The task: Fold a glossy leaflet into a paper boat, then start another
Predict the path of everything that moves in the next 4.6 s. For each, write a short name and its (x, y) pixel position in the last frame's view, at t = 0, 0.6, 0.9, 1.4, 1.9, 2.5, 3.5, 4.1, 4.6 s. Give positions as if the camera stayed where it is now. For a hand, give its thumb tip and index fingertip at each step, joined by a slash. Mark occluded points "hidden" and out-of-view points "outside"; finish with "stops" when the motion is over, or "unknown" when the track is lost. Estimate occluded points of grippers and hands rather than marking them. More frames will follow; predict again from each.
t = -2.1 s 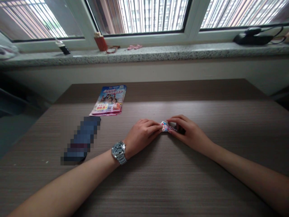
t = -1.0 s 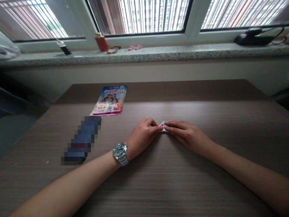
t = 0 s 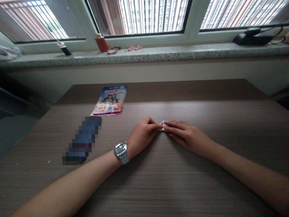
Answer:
folded glossy leaflet: (163, 126) (165, 128) (165, 128) (166, 126) (169, 131) (168, 131) (169, 131) (169, 132) (169, 133)
left hand: (160, 129)/(164, 127) (161, 131)/(165, 127) (161, 131)/(164, 127) (162, 131)/(165, 124) (164, 131)/(164, 127) (162, 129)/(160, 130) (163, 130)/(161, 131) (162, 133)/(161, 134) (164, 132)/(163, 135)
right hand: (171, 135)/(162, 129) (171, 132)/(165, 125) (171, 132)/(166, 124) (172, 132)/(170, 122) (173, 130)/(171, 131) (173, 129)/(171, 132) (173, 128)/(172, 131) (173, 129)/(172, 133) (173, 132)/(172, 134)

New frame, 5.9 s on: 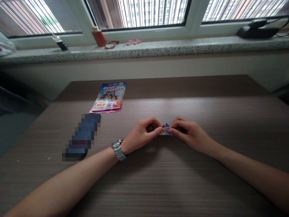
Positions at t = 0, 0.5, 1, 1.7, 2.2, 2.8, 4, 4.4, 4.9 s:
folded glossy leaflet: (166, 129) (163, 132) (161, 127) (161, 127) (161, 128) (159, 129) (162, 120) (162, 120) (164, 120)
left hand: (164, 130)/(162, 131) (164, 129)/(163, 130) (161, 124)/(158, 125) (161, 124)/(159, 125) (160, 126)/(159, 124) (158, 126)/(158, 125) (163, 135)/(166, 125) (163, 138)/(167, 125) (163, 138)/(166, 125)
right hand: (169, 131)/(169, 134) (169, 133)/(168, 134) (172, 128)/(170, 128) (172, 127)/(173, 130) (171, 129)/(168, 128) (170, 137)/(162, 129) (172, 136)/(164, 122) (171, 137)/(164, 123) (175, 132)/(166, 123)

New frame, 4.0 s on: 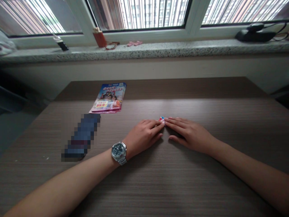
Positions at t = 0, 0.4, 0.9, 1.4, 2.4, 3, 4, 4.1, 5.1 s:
left hand: (162, 135)/(166, 126) (163, 138)/(166, 126) (163, 139)/(166, 126) (162, 139)/(165, 126) (154, 136)/(163, 126) (152, 137)/(160, 129) (163, 144)/(167, 129) stops
right hand: (172, 137)/(164, 122) (171, 138)/(164, 124) (174, 132)/(166, 124) (182, 130)/(172, 125) (172, 140)/(165, 122) (173, 140)/(165, 122) (168, 141)/(162, 121) (168, 140)/(162, 121) (181, 124)/(173, 116)

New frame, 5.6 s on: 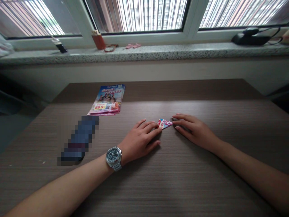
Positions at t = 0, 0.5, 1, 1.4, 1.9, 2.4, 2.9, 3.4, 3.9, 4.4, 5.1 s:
folded glossy leaflet: (164, 124) (164, 124) (162, 125) (161, 127) (160, 128) (160, 129) (162, 128) (161, 126) (160, 125) (160, 128) (162, 131)
left hand: (160, 142)/(164, 130) (159, 141)/(164, 129) (159, 139)/(163, 127) (158, 137)/(161, 128) (157, 134)/(160, 128) (157, 134)/(160, 128) (157, 133)/(159, 127) (158, 132)/(158, 128) (158, 132)/(159, 125) (156, 134)/(161, 126) (160, 135)/(164, 126)
right hand: (179, 128)/(173, 125) (176, 130)/(169, 126) (175, 134)/(166, 129) (173, 139)/(163, 133) (172, 141)/(162, 134) (173, 141)/(162, 135) (173, 141)/(163, 134) (172, 141)/(162, 131) (172, 141)/(162, 131) (172, 139)/(163, 133) (173, 139)/(163, 134)

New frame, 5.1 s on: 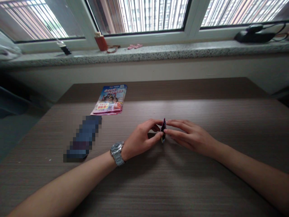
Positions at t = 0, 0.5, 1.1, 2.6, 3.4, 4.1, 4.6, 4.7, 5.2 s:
left hand: (162, 134)/(166, 125) (164, 137)/(167, 126) (164, 136)/(165, 128) (163, 137)/(161, 135) (167, 135)/(167, 128) (166, 133)/(165, 130) (165, 133)/(165, 130) (166, 133)/(165, 130) (164, 135)/(164, 134)
right hand: (175, 138)/(165, 132) (173, 140)/(168, 133) (175, 138)/(169, 134) (171, 136)/(171, 133) (170, 137)/(171, 131) (169, 136)/(168, 133) (169, 136)/(168, 132) (169, 137)/(167, 133) (171, 136)/(167, 135)

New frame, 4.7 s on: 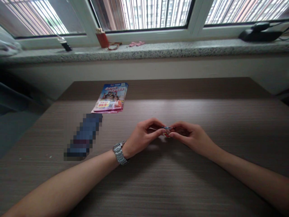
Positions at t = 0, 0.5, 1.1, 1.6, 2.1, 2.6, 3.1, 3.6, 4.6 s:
left hand: (167, 132)/(166, 129) (165, 135)/(165, 133) (162, 137)/(165, 135) (164, 141)/(169, 135) (165, 145)/(169, 135) (164, 146)/(170, 135) (165, 151)/(170, 136) (165, 153)/(171, 136) (165, 155)/(171, 135)
right hand: (170, 136)/(168, 132) (172, 136)/(168, 134) (176, 134)/(166, 128) (173, 134)/(165, 126) (174, 134)/(165, 125) (173, 137)/(165, 125) (173, 136)/(165, 126) (171, 136)/(164, 123) (170, 141)/(165, 121)

